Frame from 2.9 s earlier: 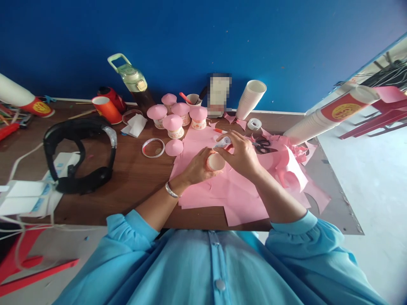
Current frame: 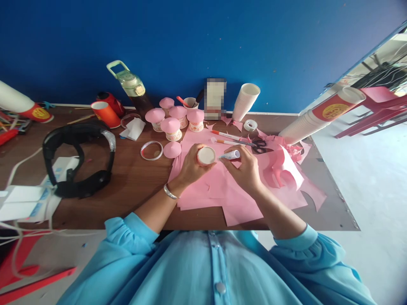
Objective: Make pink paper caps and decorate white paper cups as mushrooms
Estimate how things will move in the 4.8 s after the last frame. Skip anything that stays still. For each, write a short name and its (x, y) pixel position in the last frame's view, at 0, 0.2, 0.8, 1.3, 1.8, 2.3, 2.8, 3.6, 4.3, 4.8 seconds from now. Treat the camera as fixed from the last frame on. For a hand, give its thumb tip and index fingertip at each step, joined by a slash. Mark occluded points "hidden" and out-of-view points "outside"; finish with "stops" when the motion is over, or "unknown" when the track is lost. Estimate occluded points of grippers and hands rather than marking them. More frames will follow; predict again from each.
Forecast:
white glue tube: (231, 155) (233, 158) (230, 155) (233, 154) (236, 153) (234, 153) (227, 166) (219, 170) (215, 171) (214, 168)
right hand: (222, 157)/(225, 156) (223, 160)/(226, 158) (221, 157)/(224, 154) (226, 154)/(228, 153) (225, 155)/(229, 152) (224, 157)/(228, 154) (220, 167)/(223, 165) (212, 169)/(211, 165) (208, 169)/(206, 165) (207, 168)/(205, 164)

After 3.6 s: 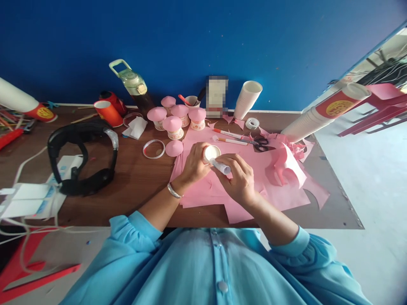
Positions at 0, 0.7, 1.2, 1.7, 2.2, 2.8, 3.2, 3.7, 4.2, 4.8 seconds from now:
small white paper cup: (211, 154) (211, 154) (212, 154) (210, 154) (210, 153) (208, 152) (209, 155) (211, 156) (212, 158) (220, 160)
white glue tube: (221, 168) (217, 168) (216, 165) (223, 166) (230, 160) (231, 160) (235, 150) (235, 146) (242, 137) (232, 139)
left hand: (212, 158)/(212, 149) (212, 157)/(212, 150) (211, 156)/(212, 150) (211, 158)/(210, 149) (213, 159)/(209, 148) (213, 158)/(209, 148) (216, 160)/(210, 148) (218, 161)/(212, 149) (219, 167)/(212, 150) (221, 172)/(217, 153)
right hand: (214, 167)/(214, 162) (210, 167)/(209, 162) (209, 165)/(208, 161) (218, 166)/(218, 162) (223, 160)/(224, 159) (224, 160)/(226, 159) (225, 152)/(228, 149) (225, 149)/(228, 146) (232, 141)/(238, 137) (225, 145)/(225, 137)

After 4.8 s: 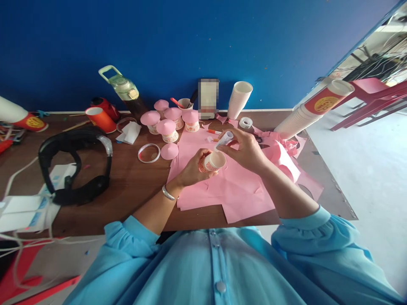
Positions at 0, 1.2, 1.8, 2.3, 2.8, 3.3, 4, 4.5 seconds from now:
small white paper cup: (215, 161) (213, 163) (214, 161) (211, 158) (210, 157) (208, 156) stops
white glue tube: (225, 140) (218, 145) (229, 139) (234, 141) (236, 144) (234, 152) (221, 169) (219, 170)
left hand: (216, 173)/(211, 154) (216, 173)/(212, 156) (215, 172)/(211, 154) (215, 168)/(207, 151) (215, 166)/(206, 150) (215, 165)/(204, 149) (211, 163)/(202, 148) (208, 161)/(204, 149)
right hand: (218, 146)/(218, 138) (213, 151)/(212, 145) (220, 146)/(225, 143) (224, 146)/(230, 146) (225, 150)/(230, 146) (224, 155)/(230, 151) (214, 168)/(215, 165) (212, 169)/(211, 165)

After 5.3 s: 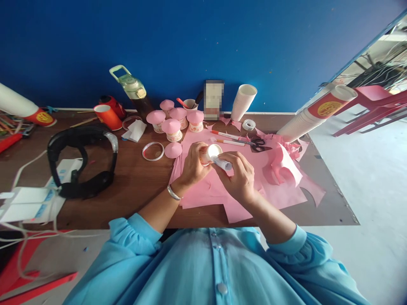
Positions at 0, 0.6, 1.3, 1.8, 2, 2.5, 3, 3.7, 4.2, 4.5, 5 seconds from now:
small white paper cup: (212, 153) (213, 153) (214, 157) hidden hidden hidden hidden (223, 158) stops
white glue tube: (223, 164) (216, 165) (241, 145) (235, 154) (233, 155) (230, 157) (231, 156) (228, 157) (252, 150) (252, 153) (247, 151)
left hand: (210, 158)/(208, 148) (209, 156)/(208, 149) (217, 167)/(210, 150) (227, 161)/(228, 153) (226, 161)/(222, 155) (225, 161)/(218, 158) (226, 162)/(218, 161) (224, 161)/(218, 162) (181, 160)/(181, 150) (175, 160)/(174, 145) (172, 157)/(173, 147)
right hand: (215, 164)/(217, 160) (208, 166)/(210, 164) (241, 143)/(235, 147) (235, 153)/(220, 160) (235, 157)/(221, 152) (232, 160)/(222, 156) (234, 157)/(224, 157) (229, 164)/(226, 158) (249, 155)/(247, 149) (253, 156)/(251, 153) (249, 157)/(248, 148)

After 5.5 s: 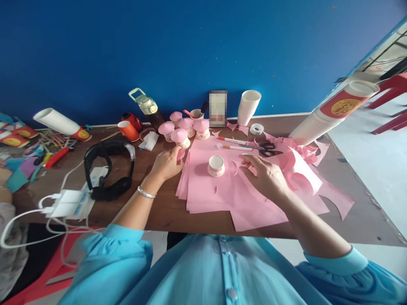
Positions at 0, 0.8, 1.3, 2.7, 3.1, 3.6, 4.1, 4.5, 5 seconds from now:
pink paper cone cap: (181, 153) (222, 153) (219, 160) (218, 159) (217, 159) (217, 159) (217, 161) (221, 159) (222, 160)
left hand: (178, 160)/(180, 149) (204, 155)/(202, 146) (210, 155)/(205, 162) (213, 158)/(208, 164) (211, 158)/(208, 163) (211, 159)/(208, 163) (209, 172)/(212, 159) (217, 175)/(216, 161) (212, 164)/(222, 159)
right hand: (244, 167)/(240, 159) (231, 155)/(232, 162) (227, 161)/(229, 168) (227, 161)/(230, 168) (226, 161)/(230, 169) (229, 157)/(230, 167) (229, 172)/(223, 162) (220, 173)/(221, 158) (217, 176)/(219, 157)

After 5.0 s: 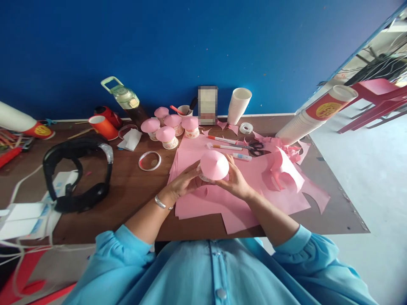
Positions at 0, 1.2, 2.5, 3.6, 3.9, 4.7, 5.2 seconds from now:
pink paper cone cap: (214, 165) (194, 167) (206, 166) (211, 167) (210, 167) (206, 166) (206, 165)
right hand: (208, 180)/(210, 158) (194, 178)/(182, 153) (216, 165)/(213, 152) (227, 160)/(223, 150) (221, 168)/(218, 150) (208, 175)/(204, 159) (209, 170)/(205, 156)

